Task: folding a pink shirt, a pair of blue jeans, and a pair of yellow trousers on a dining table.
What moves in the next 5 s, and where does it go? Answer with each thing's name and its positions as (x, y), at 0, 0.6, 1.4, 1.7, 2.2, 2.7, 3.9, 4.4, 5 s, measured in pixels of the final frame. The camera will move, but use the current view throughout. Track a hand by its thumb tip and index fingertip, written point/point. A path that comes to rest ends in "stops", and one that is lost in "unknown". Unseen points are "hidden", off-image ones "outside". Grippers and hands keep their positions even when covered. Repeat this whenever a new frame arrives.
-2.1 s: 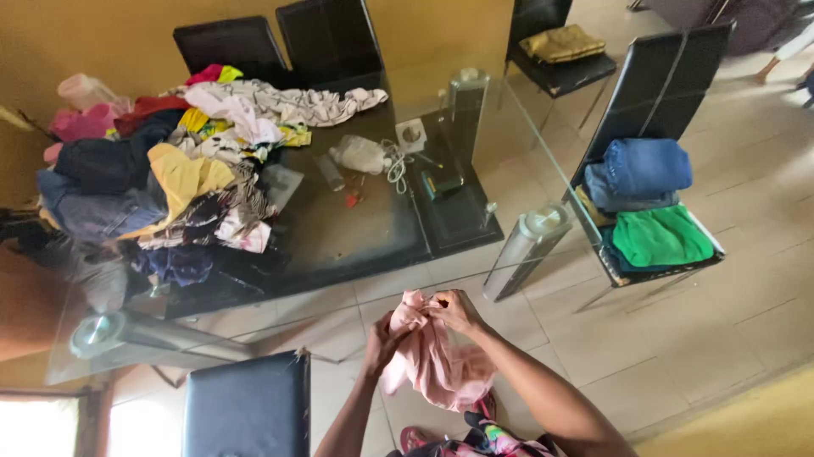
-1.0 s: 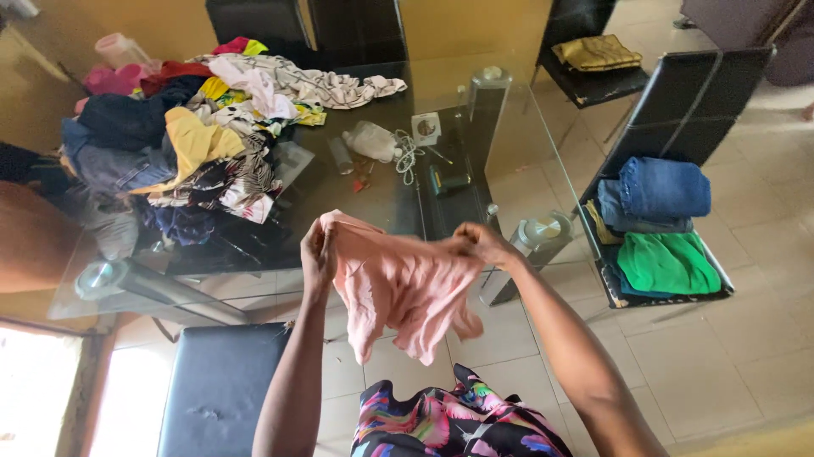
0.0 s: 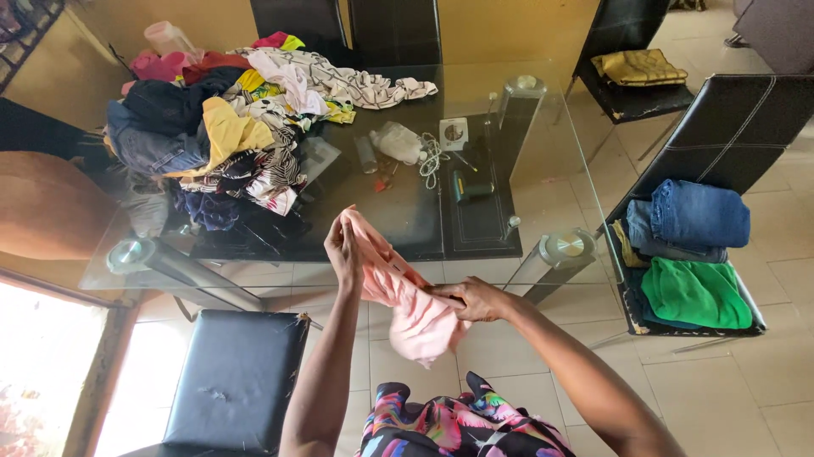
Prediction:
pink long-sleeved shirt: (404, 294) (405, 292) (436, 285) (446, 264) (446, 200) (421, 196) (429, 209) (420, 192) (428, 177)
left hand: (345, 216)/(351, 205) (355, 226)/(349, 238) (351, 260)/(355, 244) (350, 236)/(351, 216) (366, 140)/(365, 120) (368, 124)/(367, 115) (466, 188)/(459, 155) (470, 167)/(464, 149) (508, 134)/(506, 130)
right hand: (451, 316)/(431, 291) (469, 235)/(473, 227) (515, 238)/(513, 236) (542, 210)/(541, 199) (533, 102)/(532, 99) (482, 113)/(483, 110) (544, 182)/(546, 188) (615, 168)/(618, 155) (519, 149)/(523, 138)

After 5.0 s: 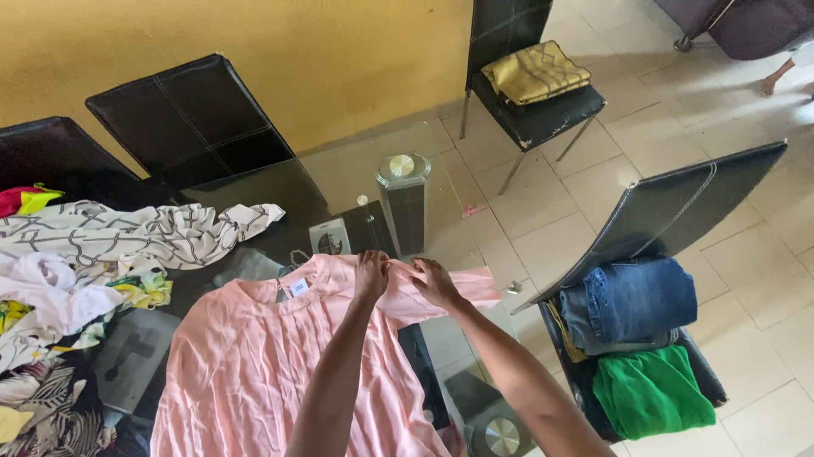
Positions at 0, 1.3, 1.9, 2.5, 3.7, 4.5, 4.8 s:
pink long-sleeved shirt: (293, 374) (295, 370) (298, 369) (289, 379) (299, 397) (306, 426) (294, 424)
left hand: (390, 261)/(386, 256) (396, 258)/(391, 246) (440, 274)/(462, 279) (404, 293)/(407, 279) (325, 312)/(314, 307) outside outside
right hand: (409, 278)/(411, 260) (605, 250)/(612, 245) (460, 264)/(463, 265) (492, 294)/(499, 294) (332, 341)/(324, 320) (357, 375)/(346, 353) (266, 415)/(258, 397)

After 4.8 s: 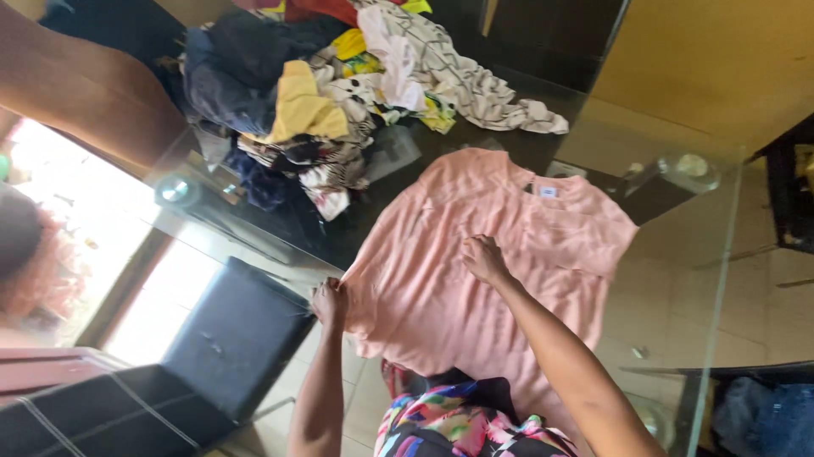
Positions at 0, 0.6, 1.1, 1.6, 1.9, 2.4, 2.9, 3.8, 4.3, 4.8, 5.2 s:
pink long-sleeved shirt: (477, 279) (435, 239) (420, 214) (330, 162) (343, 168) (378, 166) (422, 139) (536, 207) (560, 181) (586, 222) (598, 238)
left hand: (343, 285)/(337, 283) (332, 278)/(319, 257) (235, 192)/(240, 193) (240, 192)/(242, 198) (302, 172)/(310, 175) (340, 184)/(317, 178) (369, 165)/(371, 164) (469, 208)/(467, 182) (443, 245)/(435, 231) (526, 250)/(524, 228) (556, 285)/(565, 261)
right hand: (462, 257)/(464, 242) (424, 244)/(425, 219) (421, 216)/(422, 206) (378, 215)/(372, 198) (378, 212)/(376, 200) (381, 202)/(381, 193) (364, 177)/(377, 171) (543, 224)/(545, 223) (432, 191)/(458, 179) (542, 191)/(543, 186) (621, 241)/(621, 243)

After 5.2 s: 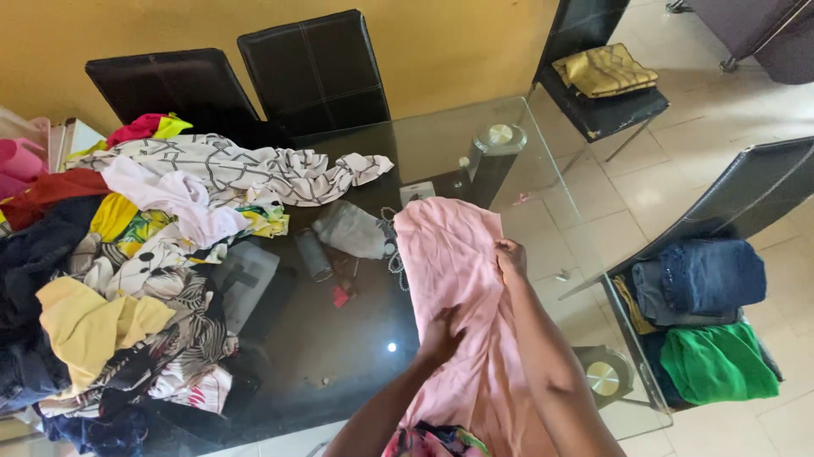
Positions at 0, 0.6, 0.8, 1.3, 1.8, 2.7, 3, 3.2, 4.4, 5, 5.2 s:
pink long-sleeved shirt: (468, 311) (518, 420) outside outside outside outside outside outside (500, 408) (501, 356) (505, 355)
left hand: (467, 328)/(460, 301) (425, 400)/(417, 393) (481, 426)/(476, 417) outside (463, 454)/(449, 442) outside outside outside (443, 447)/(453, 438) (441, 400)/(446, 385) (442, 414)/(458, 393)
right hand: (490, 240)/(491, 242) (500, 337)/(504, 331) (508, 384)/(505, 381) (548, 385)/(551, 383) outside unknown

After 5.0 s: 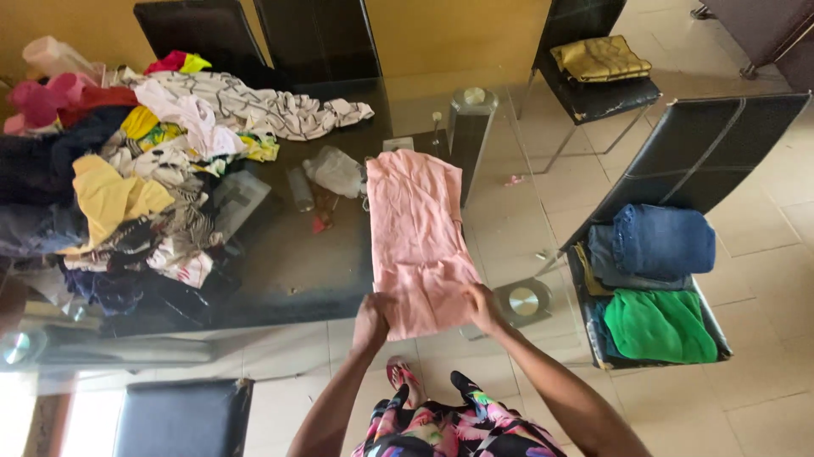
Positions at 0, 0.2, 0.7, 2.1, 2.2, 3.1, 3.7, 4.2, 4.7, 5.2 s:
pink long-sleeved shirt: (420, 244) (419, 238) (416, 239) (423, 267) (425, 267) (594, 320) (659, 319) stops
left hand: (381, 304)/(389, 293) (380, 313)/(397, 298) (377, 302)/(385, 293) (397, 271)/(371, 266) (401, 266)/(378, 266) (574, 305)/(556, 289) (654, 323)/(634, 285) (639, 251)/(624, 233) (445, 247)/(432, 238) (291, 330)/(288, 323)
right hand: (465, 292)/(463, 291) (486, 309)/(462, 291) (473, 285)/(469, 283) (453, 260)/(471, 246) (450, 268)/(472, 245) (631, 320)/(640, 302) (697, 310)/(717, 288) (648, 261)/(667, 242) (509, 217)/(513, 195) (346, 294)/(342, 273)

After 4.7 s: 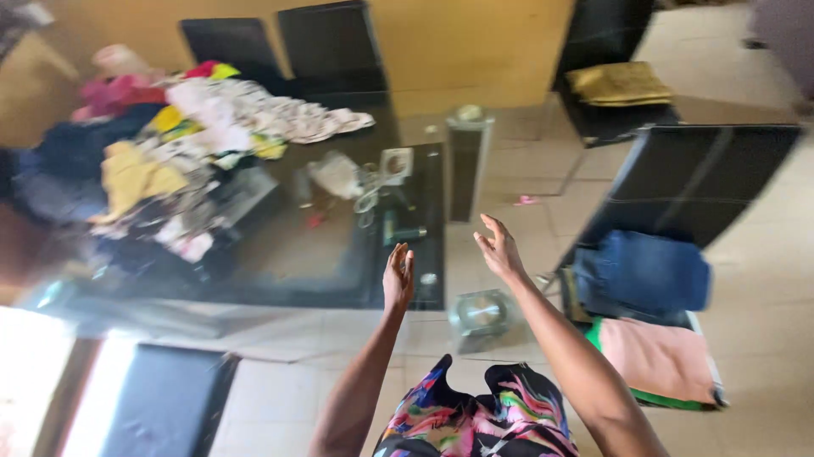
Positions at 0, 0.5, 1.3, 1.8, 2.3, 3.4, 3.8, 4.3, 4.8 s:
dark blue jeans: (83, 146) (83, 146) (83, 146) (83, 146) (81, 91) (299, 201) (310, 223) (316, 313) (301, 319)
left hand: (412, 253)/(404, 244) (265, 309)/(267, 304) (212, 244)/(216, 249) (83, 154)/(64, 143) (50, 80)/(42, 79) (271, 244)/(262, 218) (260, 267)/(239, 245) (291, 294)/(271, 282) (291, 372)/(292, 338)
right hand: (476, 231)/(482, 212) (321, 286)/(321, 267) (290, 240)/(292, 226) (260, 241)/(268, 217) (257, 235)/(272, 219) (338, 241)/(354, 221) (349, 309)/(350, 287) (316, 437)/(310, 432) (264, 329)/(281, 294)

